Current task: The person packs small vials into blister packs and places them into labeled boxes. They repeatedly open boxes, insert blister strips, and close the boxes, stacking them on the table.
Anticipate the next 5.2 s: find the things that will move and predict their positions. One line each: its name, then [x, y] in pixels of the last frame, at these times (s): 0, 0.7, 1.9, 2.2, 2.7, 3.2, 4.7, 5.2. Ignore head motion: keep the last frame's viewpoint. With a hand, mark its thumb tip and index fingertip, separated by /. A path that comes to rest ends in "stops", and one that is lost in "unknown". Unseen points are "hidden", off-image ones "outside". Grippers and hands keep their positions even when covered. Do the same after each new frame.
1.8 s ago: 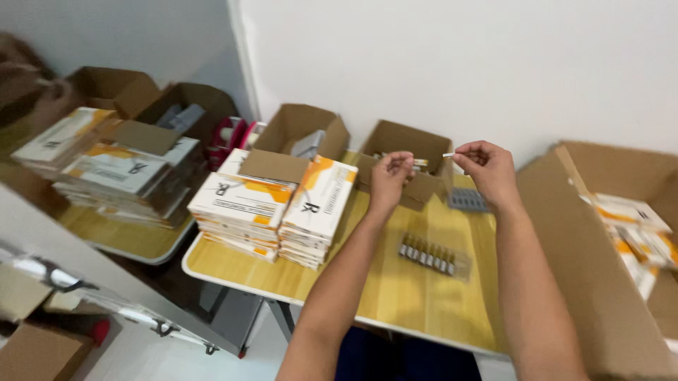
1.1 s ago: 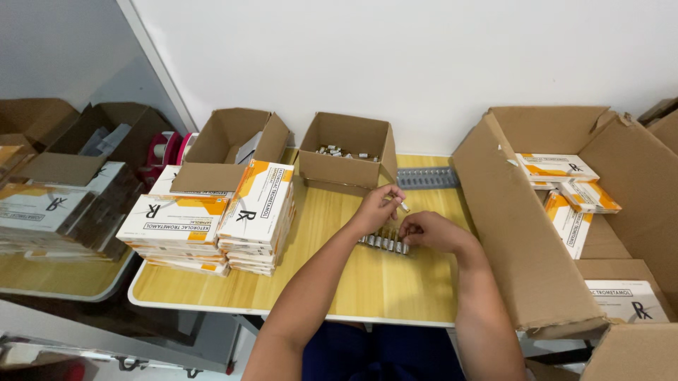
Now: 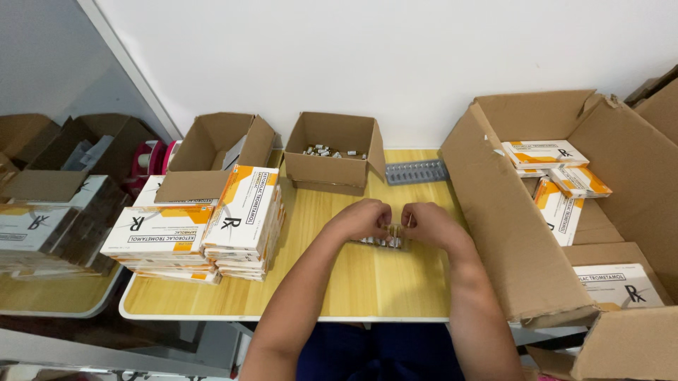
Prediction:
folded paper leaflet: hidden hidden [223, 150] [228, 148] [189, 135] [331, 123] [379, 217] [388, 243]
small amber vial with white label: [393, 230] [403, 239] hidden hidden hidden hidden hidden hidden
left hand: [387, 241]/[383, 223] [388, 240]/[384, 224] [217, 169]/[216, 162] [220, 162]/[219, 158] [169, 122]/[179, 114] [293, 125]/[294, 122] [383, 243]/[381, 202] [545, 234]/[555, 162]
right hand: [404, 234]/[409, 225] [409, 238]/[414, 228] [246, 143]/[251, 139] [265, 151]/[271, 145] [297, 175]/[306, 170] [341, 152]/[350, 120] [426, 139]/[436, 135] [621, 138]/[617, 139]

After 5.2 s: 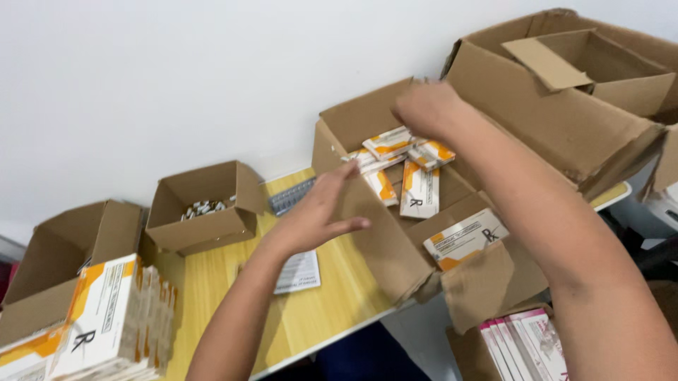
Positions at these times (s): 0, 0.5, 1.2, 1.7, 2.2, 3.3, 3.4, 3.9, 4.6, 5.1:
clear blister tray of vials: [261, 269] [261, 269] [261, 269] [261, 269] [261, 269] [279, 254] [272, 256] [260, 238] [237, 268] [249, 274]
folded paper leaflet: [298, 271] [298, 271] [298, 271] [294, 270] [309, 247] [258, 245] [241, 246] [233, 259] [208, 262] [241, 258]
white and orange medicine box: [392, 142] [400, 120] [208, 222] [188, 372] [179, 353] stops
left hand: [366, 224]/[352, 162] [401, 186]/[402, 170] [219, 219]/[201, 196] [236, 346]/[249, 309] [272, 305]/[245, 264] [244, 285]/[220, 246] [231, 286]/[206, 251] [213, 279]/[187, 250] [142, 287]/[181, 248] [201, 267]/[200, 248]
right hand: [408, 120]/[408, 121] [437, 127]/[432, 120] [285, 206]/[266, 184] [258, 296]/[233, 251] [281, 271]/[260, 235] [288, 271]/[275, 236] [285, 276]/[273, 244] [268, 262]/[259, 230] [251, 291]/[233, 256] [248, 294]/[228, 260]

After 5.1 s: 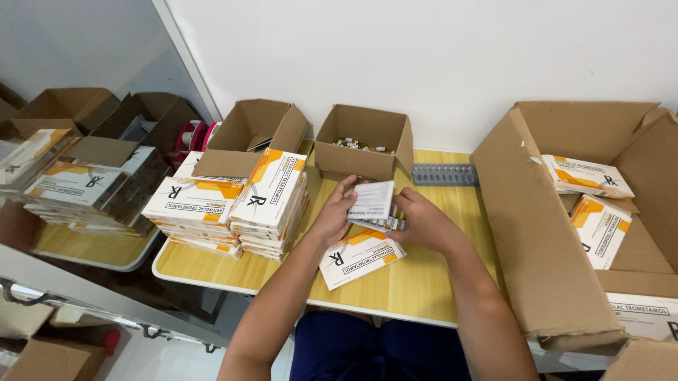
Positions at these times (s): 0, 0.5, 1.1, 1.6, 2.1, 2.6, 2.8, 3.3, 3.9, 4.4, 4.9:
clear blister tray of vials: [383, 220] [383, 218] [381, 220] [427, 204] [454, 220] [487, 257] [494, 263] [482, 279] [452, 269] [436, 262] hidden
folded paper leaflet: [371, 202] [368, 206] [368, 206] [398, 188] [410, 202] [436, 237] [437, 241] [423, 258] hidden hidden hidden
white and orange medicine box: [361, 257] [361, 257] [361, 257] [367, 252] [377, 245] [385, 242] [385, 246] [392, 251] [385, 250] [387, 252] [413, 198]
left hand: [353, 192]/[356, 176] [358, 196]/[355, 176] [357, 196]/[356, 178] [391, 262]/[383, 225] [398, 266]/[413, 263] [396, 265]/[413, 262] [392, 268]/[411, 257] [391, 274]/[410, 232] [398, 271]/[409, 230] [406, 271]/[415, 227] [431, 218]/[412, 165]
right hand: [390, 238]/[387, 199] [381, 239]/[381, 190] [382, 234]/[372, 210] [408, 213]/[404, 189] [423, 227]/[418, 205] [449, 265]/[444, 241] [450, 271]/[444, 246] [433, 284]/[423, 258] [444, 246]/[443, 232] [429, 248]/[431, 233] [429, 181]/[435, 171]

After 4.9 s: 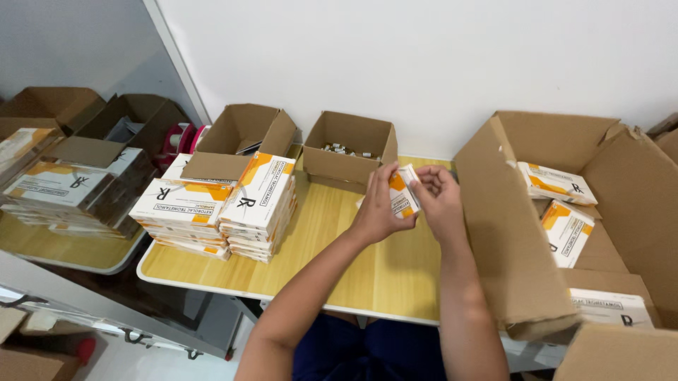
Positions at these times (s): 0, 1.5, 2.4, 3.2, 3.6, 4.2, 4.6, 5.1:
white and orange medicine box: [397, 194] [375, 184] [379, 186] [382, 185] [357, 213] [301, 224] [296, 227] [306, 223]
left hand: [414, 217]/[397, 166] [402, 194]/[361, 156] [404, 198]/[365, 161] [403, 199]/[376, 160] [377, 232]/[367, 200] [323, 224]/[312, 204] [332, 209]/[321, 189] [412, 195]/[410, 181]
right hand: [413, 183]/[418, 174] [392, 175]/[394, 173] [394, 179]/[396, 177] [393, 184]/[394, 179] [376, 200]/[374, 194] [349, 222]/[346, 211] [357, 215]/[354, 207] [418, 192]/[415, 182]

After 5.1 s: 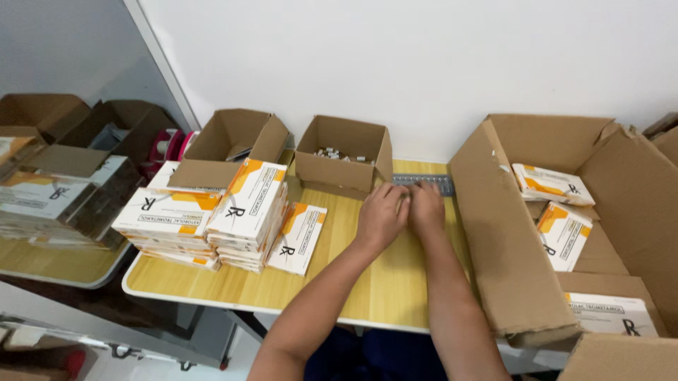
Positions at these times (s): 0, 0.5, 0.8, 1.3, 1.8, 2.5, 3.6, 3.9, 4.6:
stack of empty blister trays: [424, 185] [403, 197] [398, 194] [387, 195] [384, 189] [406, 195] [414, 198] [414, 193] [421, 175]
single clear blister tray: hidden hidden hidden hidden hidden [444, 167] [396, 223] [392, 216] [374, 231]
left hand: [404, 202]/[403, 188] [404, 219]/[383, 185] [401, 214]/[383, 183] [402, 208]/[379, 182] [400, 196]/[379, 177] [403, 207]/[382, 182] [389, 211]/[388, 215] [378, 203]/[382, 199] [347, 170]/[348, 155]
right hand: [411, 197]/[407, 187] [403, 215]/[404, 208] [396, 215]/[401, 206] [395, 201]/[397, 200] [397, 189]/[399, 187] [478, 161]/[477, 165] [432, 170]/[425, 170] [401, 205]/[400, 204] [397, 207]/[398, 191]

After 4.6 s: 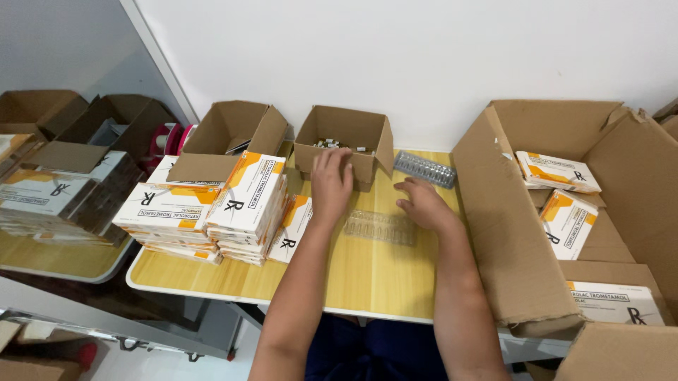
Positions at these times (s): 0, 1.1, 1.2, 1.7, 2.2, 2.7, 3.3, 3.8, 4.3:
small amber vial with white label: hidden hidden hidden hidden [357, 138] [365, 203] [351, 227] stops
small amber vial with white label: hidden hidden hidden hidden hidden hidden [355, 173] [366, 188] [361, 220]
left hand: [346, 167]/[346, 152] [355, 184]/[355, 183] [351, 185]/[351, 181] [332, 151]/[327, 149] [330, 154]/[328, 151] [324, 131]/[325, 130] [351, 162]/[353, 154] [367, 185]/[367, 179] [351, 217]/[352, 209]
right hand: [399, 203]/[399, 186] [344, 165]/[330, 149] [344, 164]/[329, 149] [348, 154]/[343, 154] [362, 143]/[362, 137] [367, 202]/[365, 189] [362, 210]/[361, 206] [372, 195]/[369, 190] [364, 219]/[358, 219]

